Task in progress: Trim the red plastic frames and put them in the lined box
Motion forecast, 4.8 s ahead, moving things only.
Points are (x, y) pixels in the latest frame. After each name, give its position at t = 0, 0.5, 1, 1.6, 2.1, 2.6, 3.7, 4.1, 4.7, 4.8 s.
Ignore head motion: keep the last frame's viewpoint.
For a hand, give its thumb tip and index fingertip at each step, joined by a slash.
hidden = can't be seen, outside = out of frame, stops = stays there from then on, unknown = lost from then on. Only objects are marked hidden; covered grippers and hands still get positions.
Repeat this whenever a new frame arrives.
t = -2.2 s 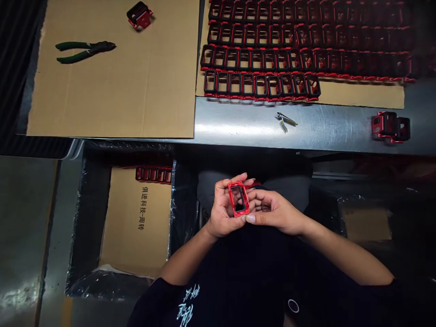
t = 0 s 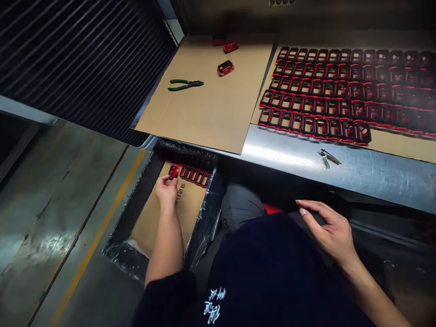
red and black plastic frame: outside outside outside (312, 225) (302, 219) (297, 211) (293, 213) (300, 214) (300, 223) (299, 225)
red and black plastic frame: outside outside outside (296, 217) (284, 232) (283, 227) (281, 228) (285, 230) hidden hidden
right hand: (302, 211)/(297, 204) (354, 215)/(348, 209) (431, 182)/outside (285, 241)/(296, 196) (280, 235)/(284, 197) (297, 228)/(293, 224) (321, 214)/(326, 233) (297, 236)/(293, 230) (303, 238)/(299, 238) (302, 240)/(298, 240)

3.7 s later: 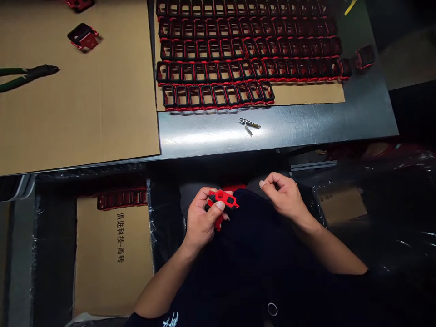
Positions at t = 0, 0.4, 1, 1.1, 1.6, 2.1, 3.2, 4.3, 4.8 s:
red and black plastic frame: (224, 199) (228, 199) (235, 206) (235, 208) (237, 211) stops
left hand: (225, 199)/(216, 196) (228, 200)/(222, 199) (240, 206)/(230, 207) (241, 207)/(232, 208) (246, 211)/(234, 212) (245, 209)/(233, 211) (245, 213)/(238, 213) stops
right hand: (257, 183)/(266, 196) (239, 216)/(233, 213) (247, 213)/(244, 215) (247, 214)/(245, 217) (251, 217)/(249, 222) (252, 220)/(251, 220) (240, 224)/(249, 226) (242, 228)/(249, 228) (241, 228)/(249, 229)

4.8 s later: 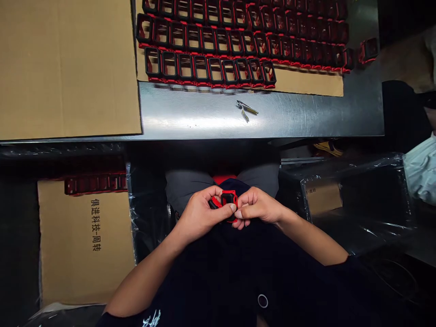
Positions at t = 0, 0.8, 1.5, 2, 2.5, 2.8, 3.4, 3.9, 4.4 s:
left hand: (235, 205)/(227, 205) (229, 196)/(224, 194) (230, 203)/(226, 177) (227, 203)/(227, 174) (225, 202)/(226, 175) (224, 200)/(227, 176) (224, 199)/(230, 177) (224, 192)/(231, 183) (222, 193)/(230, 188)
right hand: (231, 218)/(238, 219) (237, 221)/(227, 205) (243, 209)/(229, 204) (240, 199)/(226, 197) (235, 199)/(221, 196) (231, 199)/(219, 196) (230, 203)/(230, 203) (233, 202)/(236, 203) (233, 194)/(230, 197)

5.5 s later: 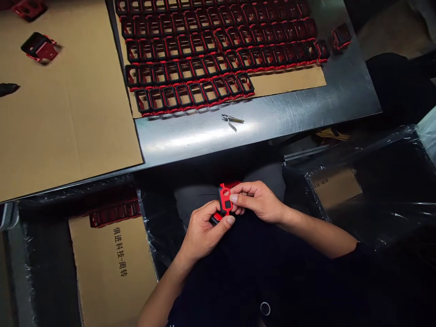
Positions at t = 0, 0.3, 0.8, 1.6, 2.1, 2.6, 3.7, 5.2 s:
red and black plastic frame: (227, 197) (226, 198) (227, 197) (227, 199) (224, 200) (139, 160) outside hidden
red and black plastic frame: (217, 217) (217, 217) (219, 216) (221, 216) (220, 214) (154, 174) (220, 193) hidden
red and black plastic frame: (40, 48) (40, 48) (40, 48) (40, 48) (40, 48) (40, 48) (40, 48) (46, 42)
left hand: (233, 215)/(233, 214) (234, 215)/(234, 214) (235, 214)/(234, 214) (237, 212)/(238, 211) (235, 212)/(234, 208) (169, 167)/(169, 170) (213, 178)/(222, 175) (57, 46)/(45, 45)
right hand: (228, 197)/(223, 200) (229, 198)/(222, 199) (227, 205)/(226, 202) (234, 184)/(236, 208) (232, 189)/(235, 209) (230, 185)/(227, 186) (222, 208)/(219, 177) unknown

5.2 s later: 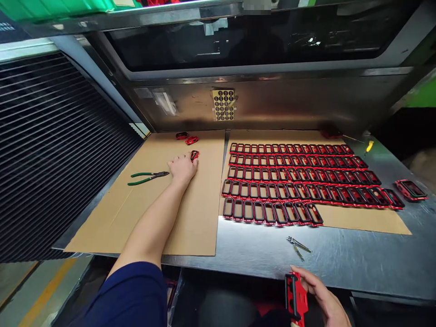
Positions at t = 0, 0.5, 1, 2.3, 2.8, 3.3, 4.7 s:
red and black plastic frame: hidden hidden (274, 276) (290, 270) (286, 264) (290, 277) outside
red and black plastic frame: (181, 136) (192, 135) (191, 140) hidden hidden hidden hidden
left hand: (197, 159)/(191, 156) (198, 136)/(192, 133) (197, 142)/(187, 138) (245, 284)/(256, 291) unknown

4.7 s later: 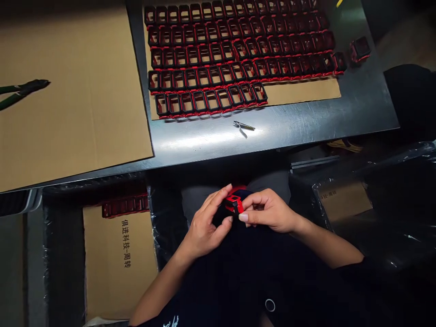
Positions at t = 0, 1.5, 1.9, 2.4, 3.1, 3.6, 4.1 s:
red and black plastic frame: (236, 203) (232, 208) (228, 206) (233, 217) (235, 200) (219, 212) (217, 217)
left hand: (229, 217)/(229, 188) (235, 224)/(210, 191) (235, 219)/(202, 208) (239, 224)/(206, 212) (236, 221)/(223, 186) (227, 236)/(212, 192) (233, 239)/(207, 201)
right hand: (237, 220)/(237, 217) (230, 230)/(225, 203) (227, 222)/(223, 209) (237, 219)/(223, 210) (235, 213)/(235, 206) (244, 159)/(245, 142) (241, 132)/(249, 127)

